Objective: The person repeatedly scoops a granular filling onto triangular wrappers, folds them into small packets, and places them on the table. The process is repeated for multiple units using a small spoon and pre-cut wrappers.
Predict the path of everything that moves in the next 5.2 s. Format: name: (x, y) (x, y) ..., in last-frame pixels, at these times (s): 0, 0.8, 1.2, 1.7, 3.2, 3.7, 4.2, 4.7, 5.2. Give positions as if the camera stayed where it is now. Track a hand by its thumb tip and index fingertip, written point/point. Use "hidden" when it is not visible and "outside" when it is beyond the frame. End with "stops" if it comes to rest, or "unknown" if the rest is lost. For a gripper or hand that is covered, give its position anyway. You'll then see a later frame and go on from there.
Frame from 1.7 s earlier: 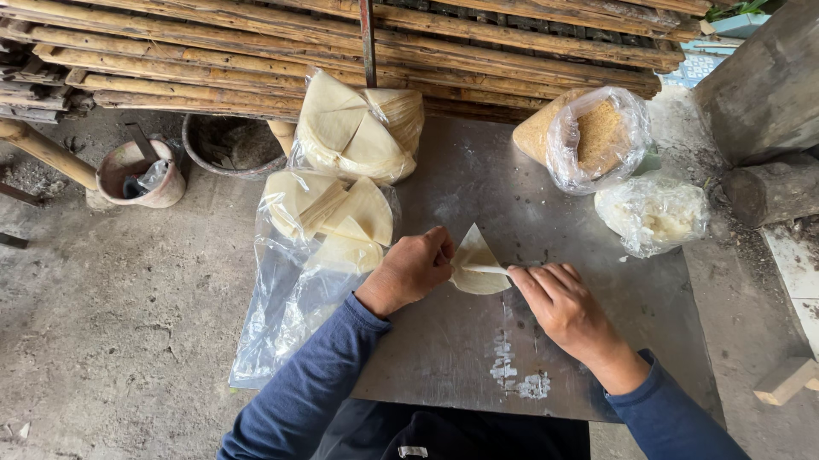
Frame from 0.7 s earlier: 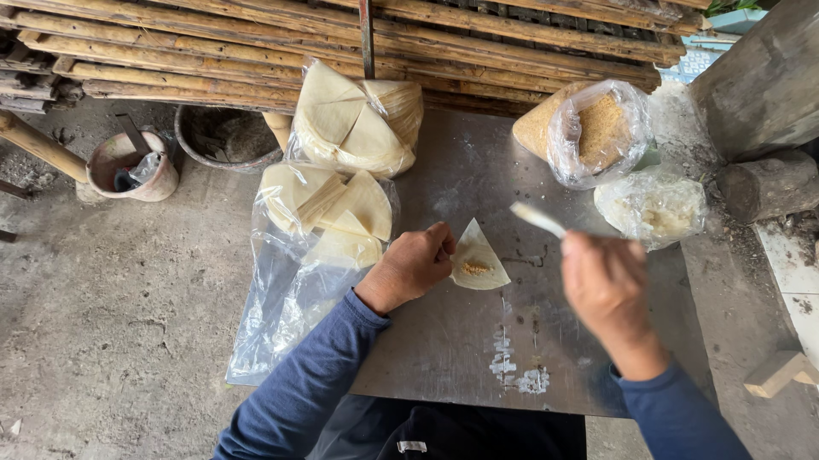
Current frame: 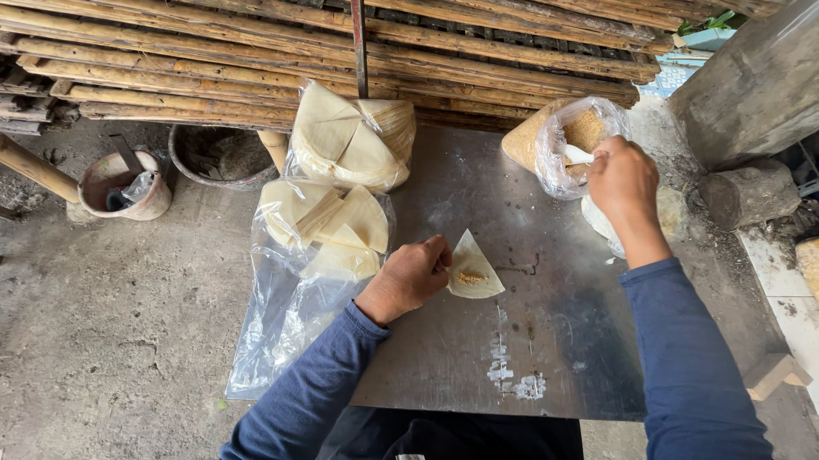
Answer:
small white plastic spoon: (577, 155) (489, 261) (483, 266) (482, 264) (578, 164) stops
left hand: (442, 271)/(444, 261) (439, 271)/(439, 261) (439, 273)/(440, 262) (439, 272)/(440, 263) (445, 266)/(446, 255) (453, 276)/(441, 263) (461, 284)/(460, 275) (457, 287)/(457, 275) (458, 302)/(462, 276)
right hand: (603, 156)/(599, 157) (517, 260)/(512, 255) (509, 269)/(505, 261) (512, 269)/(505, 259) (508, 275)/(506, 262) (500, 291)/(498, 282) (491, 287)/(489, 277) (478, 290)/(477, 280) (481, 296)/(472, 280)

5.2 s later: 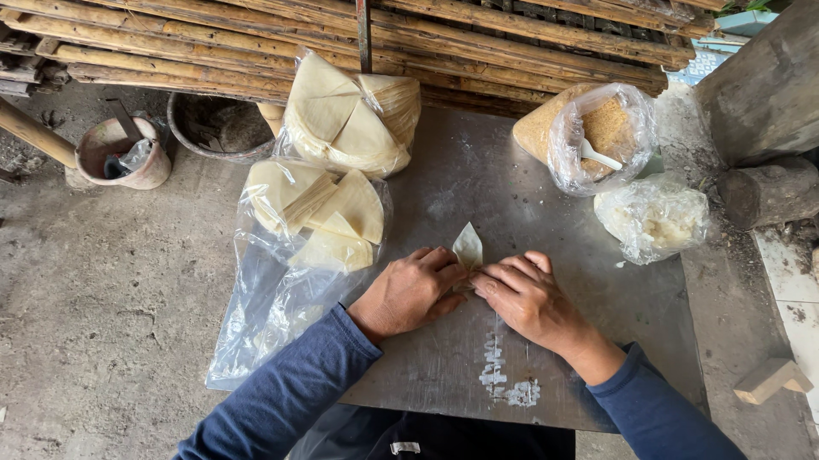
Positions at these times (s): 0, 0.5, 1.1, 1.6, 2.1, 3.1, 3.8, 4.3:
triangular pastry wrapper: (468, 257) (469, 254) (472, 257) (472, 247) (473, 246) (469, 240) (469, 242) (468, 234)
left hand: (458, 302)/(464, 273) (462, 287)/(461, 271) (468, 263)/(459, 252) (467, 266)/(462, 259) (463, 261)/(460, 255) (459, 255)/(455, 247) (458, 239)/(456, 237) (457, 231)/(454, 229)
right hand: (483, 294)/(475, 278) (479, 277)/(479, 265) (482, 263)/(486, 251) (475, 270)/(476, 263) (473, 267)/(477, 259) (471, 255)/(473, 248) (477, 254)/(479, 243) (480, 254)/(476, 236)

